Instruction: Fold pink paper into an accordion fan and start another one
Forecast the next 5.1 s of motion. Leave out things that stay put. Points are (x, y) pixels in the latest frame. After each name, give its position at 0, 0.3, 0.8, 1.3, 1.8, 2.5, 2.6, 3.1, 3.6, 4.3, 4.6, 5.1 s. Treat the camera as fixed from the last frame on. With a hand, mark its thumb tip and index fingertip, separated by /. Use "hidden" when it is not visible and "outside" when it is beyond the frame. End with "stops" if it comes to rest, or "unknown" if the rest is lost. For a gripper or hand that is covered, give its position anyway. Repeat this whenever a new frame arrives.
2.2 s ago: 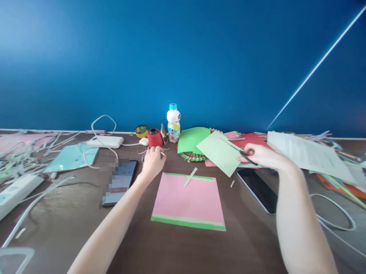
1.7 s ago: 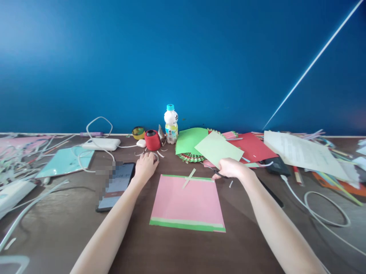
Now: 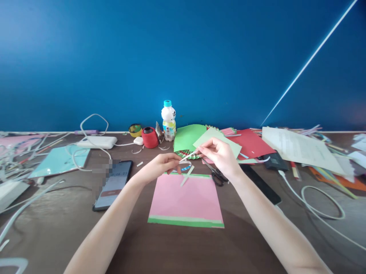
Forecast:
pink paper sheet with green borders: (186, 199) (186, 199) (186, 199) (186, 199) (186, 199) (186, 199) (186, 199) (194, 211) stops
thin roll of white tape: (183, 165) (183, 164) (182, 164) (153, 158) (151, 162) stops
narrow light green paper strip: (187, 176) (187, 176) (187, 176) (187, 176) (189, 172) (184, 173) (184, 173) (175, 169) (174, 172) stops
strip of white tape with backing: (189, 156) (189, 158) (186, 160) (198, 149) (191, 134) (191, 140) (189, 142) (187, 164) (182, 180) (179, 186) (182, 185) (183, 185)
left hand: (181, 162)/(185, 164) (181, 164)/(187, 164) (178, 161)/(184, 163) (156, 158)/(160, 157) (190, 176)/(188, 173) (175, 170)/(175, 168) (178, 173)/(176, 171) (170, 174)/(170, 173) (177, 179)/(178, 182) (169, 191)/(170, 194) (173, 190)/(173, 194) (174, 190)/(175, 194)
right hand: (199, 147)/(202, 150) (200, 149)/(204, 151) (197, 159)/(200, 160) (205, 153)/(208, 154) (202, 151)/(200, 138) (202, 148)/(198, 142) (196, 153)/(194, 145) (194, 179)/(191, 168) (188, 175)/(192, 178) (196, 182)/(187, 185) (195, 181)/(192, 184) (195, 181)/(192, 183)

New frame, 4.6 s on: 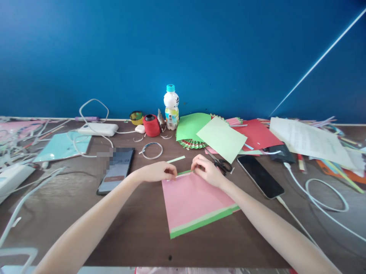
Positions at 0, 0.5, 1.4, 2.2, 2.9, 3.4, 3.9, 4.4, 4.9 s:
strip of white tape with backing: (183, 174) (184, 173) (185, 172) (182, 173) (177, 175) (174, 176) (174, 175) stops
left hand: (174, 178)/(174, 182) (175, 178)/(176, 182) (178, 177)/(174, 180) (175, 177)/(168, 180) (164, 179)/(161, 177) (167, 178)/(167, 177) (166, 179)/(168, 176) (171, 176)/(171, 178) (174, 176)/(174, 179)
right hand: (196, 170)/(194, 172) (196, 169)/(193, 172) (194, 171)/(196, 170) (194, 171)/(196, 170) (194, 172)/(194, 169) (179, 177)/(177, 174) (178, 176)/(176, 175) (175, 174)/(175, 176) (179, 172)/(178, 175)

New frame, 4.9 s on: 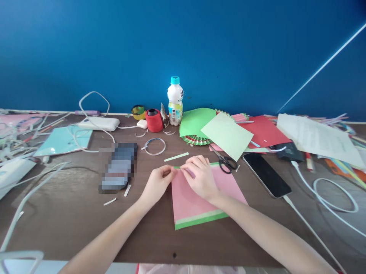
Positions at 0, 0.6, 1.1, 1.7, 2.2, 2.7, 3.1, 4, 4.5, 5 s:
right hand: (183, 169)/(182, 172) (184, 171)/(184, 175) (184, 171)/(183, 174) (184, 171)/(184, 175) (184, 171)/(185, 176) (186, 169)/(187, 175) (188, 167)/(187, 171) (187, 169)/(187, 175) (185, 169)/(185, 176) (187, 171)/(188, 177)

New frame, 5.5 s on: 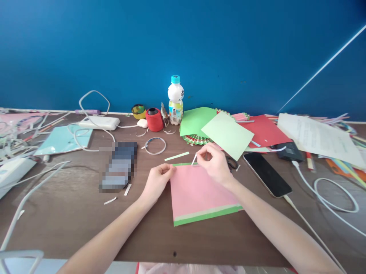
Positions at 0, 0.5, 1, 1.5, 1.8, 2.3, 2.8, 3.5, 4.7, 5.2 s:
narrow light green paper strip: (177, 156) (177, 156) (180, 154) (182, 155) (182, 155) (183, 153) (180, 153) (182, 163) (183, 166) (183, 166)
strip of white tape with backing: (194, 159) (229, 132) (222, 146) (224, 144) stops
left hand: (177, 167)/(178, 171) (170, 169)/(171, 165) (175, 157)/(177, 154) (174, 156)/(178, 156) (175, 156)/(178, 156) (174, 156)/(178, 156) (173, 158)/(173, 155) (175, 164)/(172, 168) (176, 169)/(171, 170) (176, 169)/(171, 170)
right hand: (200, 155)/(200, 159) (233, 128)/(232, 129) (230, 135)/(222, 134) (208, 159)/(199, 160) (205, 167)/(196, 165) (201, 152)/(193, 153) (187, 152)/(188, 152) (191, 161)/(190, 161) (195, 164)/(196, 165) (195, 164)/(196, 164)

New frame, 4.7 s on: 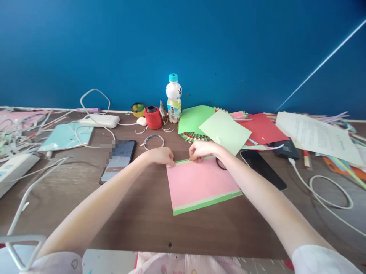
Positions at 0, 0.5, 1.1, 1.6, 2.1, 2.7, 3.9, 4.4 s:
pink paper sheet with green borders: (200, 183) (200, 183) (200, 183) (200, 183) (200, 183) (200, 183) (187, 188) (184, 177)
narrow light green paper strip: (180, 163) (180, 163) (180, 162) (180, 163) (179, 163) (190, 160) (210, 180) (209, 192)
left hand: (173, 165)/(169, 167) (173, 165)/(169, 166) (174, 165)/(169, 167) (174, 165)/(165, 169) (166, 166)/(157, 166) (183, 176)/(187, 160) (178, 164)/(185, 154) (176, 216)/(175, 203)
right hand: (192, 161)/(193, 161) (192, 161)/(193, 161) (192, 161)/(197, 158) (191, 162)/(197, 158) (192, 161)/(198, 157) (193, 157)/(198, 156) (210, 189)/(205, 182) (206, 207)/(198, 189)

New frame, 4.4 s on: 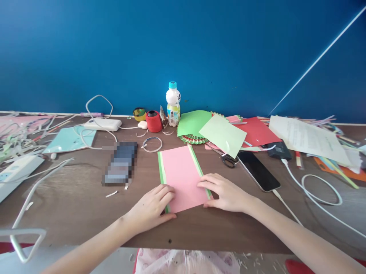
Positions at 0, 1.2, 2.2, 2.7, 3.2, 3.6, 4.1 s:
pink paper sheet with green borders: (183, 177) (187, 182) (189, 184) stops
narrow light green paper strip: (206, 191) (211, 195) (210, 201) stops
left hand: (175, 214)/(174, 201) (167, 157)/(168, 152) (167, 152)/(174, 154) (170, 154)/(172, 156) (169, 156)/(174, 157) (163, 156)/(171, 156) (174, 158)/(177, 155)
right hand: (204, 205)/(196, 188) (195, 155)/(193, 150) (198, 151)/(192, 151) (198, 152)/(192, 153) (201, 152)/(193, 156) (206, 152)/(197, 156) (203, 152)/(199, 158)

